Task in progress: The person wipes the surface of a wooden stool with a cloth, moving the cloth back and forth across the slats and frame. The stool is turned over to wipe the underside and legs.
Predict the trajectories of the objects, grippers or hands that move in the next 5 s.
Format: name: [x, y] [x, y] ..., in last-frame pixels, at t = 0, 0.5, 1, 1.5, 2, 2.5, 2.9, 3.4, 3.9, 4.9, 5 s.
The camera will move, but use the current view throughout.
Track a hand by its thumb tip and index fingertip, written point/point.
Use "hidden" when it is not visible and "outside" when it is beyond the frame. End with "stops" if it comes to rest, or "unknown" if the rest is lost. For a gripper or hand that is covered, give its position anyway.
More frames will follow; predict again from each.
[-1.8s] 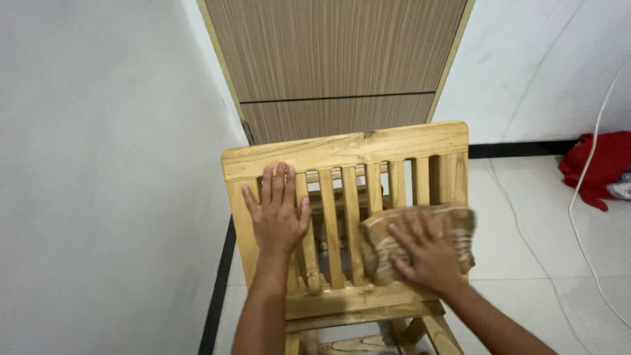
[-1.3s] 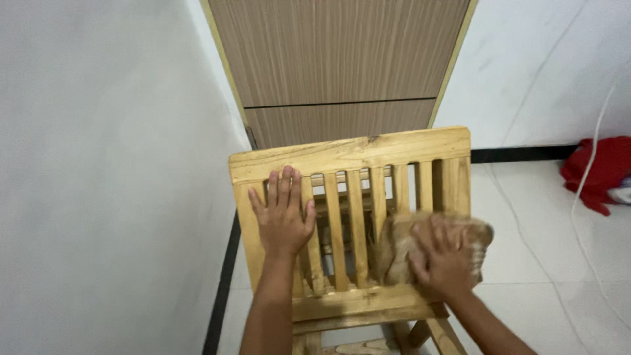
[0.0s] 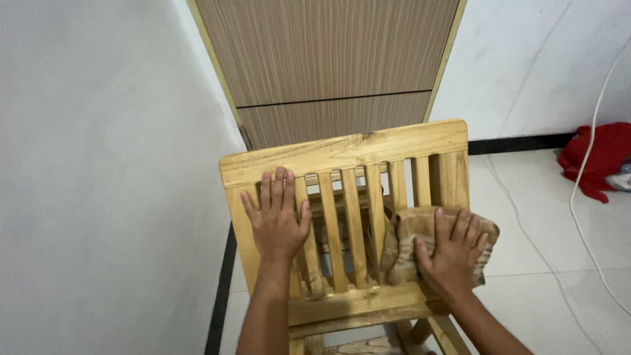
brown striped cloth: [440, 247] [386, 256] [392, 216] [376, 201] [393, 186] [393, 178] [433, 149] [360, 160] [433, 151] [352, 163] [351, 163]
left hand: [303, 203]/[290, 175] [302, 203]/[288, 173] [302, 202]/[288, 173] [298, 204]/[287, 175] [294, 203]/[287, 174] [295, 203]/[289, 176] [297, 204]/[290, 176] [295, 205]/[287, 177] [292, 205]/[282, 186] [287, 205]/[282, 201] [285, 205]/[279, 195]
right hand: [421, 240]/[444, 210] [359, 268]/[358, 232] [364, 229]/[366, 193] [347, 219]/[345, 182] [361, 183]/[374, 145] [361, 168]/[378, 134] [409, 134]/[422, 117] [329, 156]/[342, 140] [415, 137]/[427, 123] [318, 153]/[333, 135] [318, 155]/[332, 134]

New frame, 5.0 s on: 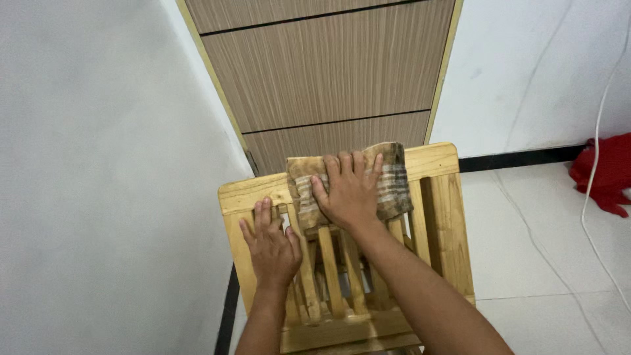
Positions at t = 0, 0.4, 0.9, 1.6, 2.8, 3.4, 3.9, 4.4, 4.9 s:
brown striped cloth: [349, 185] [344, 192] [345, 193] [284, 211] [253, 226] [269, 241] [268, 262] [278, 258] [312, 231]
left hand: [287, 229]/[281, 219] [283, 233]/[273, 210] [363, 182]/[348, 154] [328, 192]/[318, 162] [284, 197]/[263, 171] [293, 209]/[256, 190] [313, 239]/[285, 211] [312, 233]/[291, 207] [355, 220]/[344, 187]
right hand: [316, 179]/[330, 158] [373, 158]/[381, 128] [415, 161]/[415, 140] [414, 162]/[414, 144] [414, 163]/[416, 144] stops

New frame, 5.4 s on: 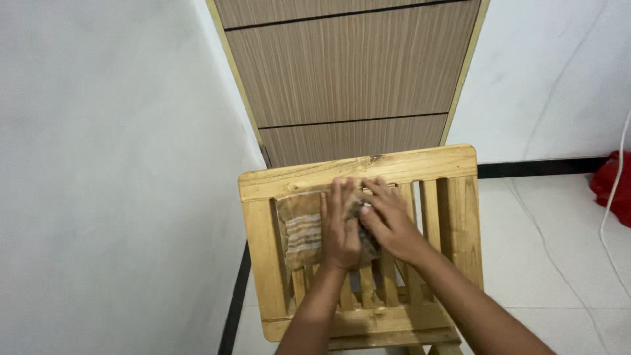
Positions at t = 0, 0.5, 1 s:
brown striped cloth: [327, 228] [349, 222] [363, 224]
left hand: [348, 213]/[346, 178] [342, 218]/[331, 190] [341, 228]/[331, 196]
right hand: [365, 208]/[357, 191] [393, 196]/[393, 191] [334, 244]/[327, 212]

